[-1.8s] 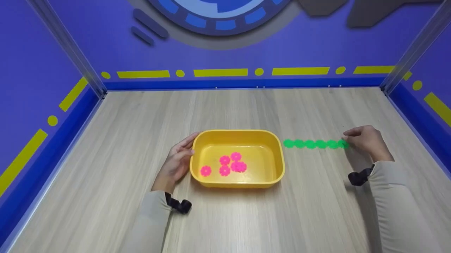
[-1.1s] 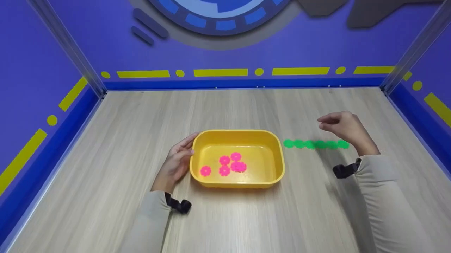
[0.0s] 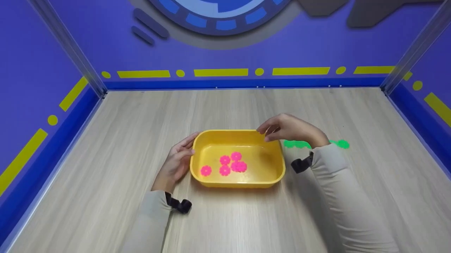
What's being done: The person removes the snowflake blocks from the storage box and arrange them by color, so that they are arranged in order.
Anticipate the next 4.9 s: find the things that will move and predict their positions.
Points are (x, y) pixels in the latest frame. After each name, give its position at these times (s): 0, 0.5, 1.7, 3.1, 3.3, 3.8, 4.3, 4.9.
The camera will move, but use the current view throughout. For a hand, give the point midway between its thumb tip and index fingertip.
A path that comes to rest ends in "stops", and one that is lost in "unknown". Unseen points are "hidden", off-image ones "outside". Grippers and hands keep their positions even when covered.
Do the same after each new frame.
pink snowflake block: (236, 156) (236, 156) (234, 158) (238, 160) (239, 160) (243, 157) (250, 152) (259, 147)
right hand: (264, 140) (247, 149) (238, 160) (242, 162) (242, 161) (249, 156) (254, 152) (264, 147)

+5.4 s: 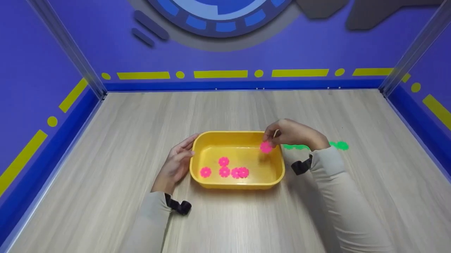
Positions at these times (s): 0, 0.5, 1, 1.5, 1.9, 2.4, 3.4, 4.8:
pink snowflake block: (266, 147) (274, 146) (283, 145) (290, 146) (293, 150) (292, 154) (292, 155) (290, 158)
right hand: (270, 147) (277, 146) (288, 146) (294, 147) (297, 150) (297, 153) (295, 155) (294, 147)

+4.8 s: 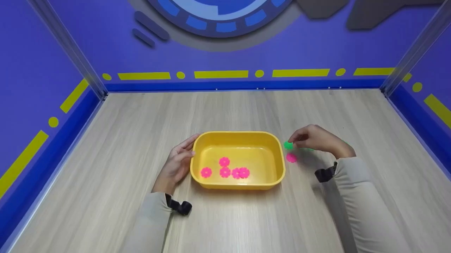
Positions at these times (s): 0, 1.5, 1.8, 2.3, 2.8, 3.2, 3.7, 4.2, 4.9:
right hand: (294, 147) (264, 149) (257, 152) (250, 157) (243, 165) (242, 172) (244, 174) (244, 173) (245, 166)

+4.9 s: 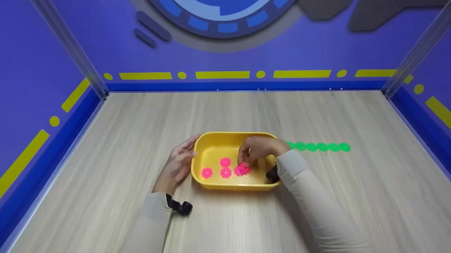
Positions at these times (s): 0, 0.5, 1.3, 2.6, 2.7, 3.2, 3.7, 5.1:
pink snowflake block: (245, 168) (246, 162) (264, 150) (298, 151) (300, 152) (303, 156) stops
right hand: (246, 167) (249, 160) (265, 149) (300, 151) (303, 152) (306, 155) (307, 157) (300, 148)

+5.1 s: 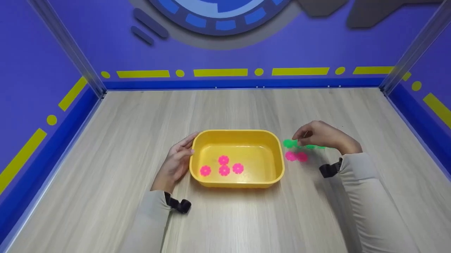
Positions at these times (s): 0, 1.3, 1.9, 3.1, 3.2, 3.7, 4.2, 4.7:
right hand: (299, 146) (260, 144) (247, 151) (239, 168) (239, 169) (241, 170) (243, 168) (247, 163)

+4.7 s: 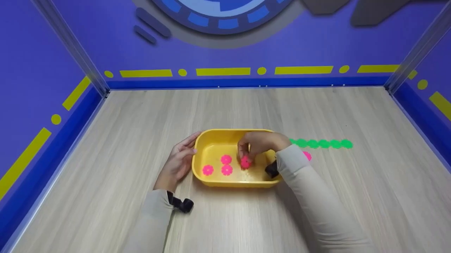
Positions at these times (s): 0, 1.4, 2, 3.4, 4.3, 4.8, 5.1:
pink snowflake block: (245, 162) (266, 146) (281, 143) (313, 151) (318, 154) stops
right hand: (249, 163) (269, 147) (283, 145) (319, 151) (322, 155) stops

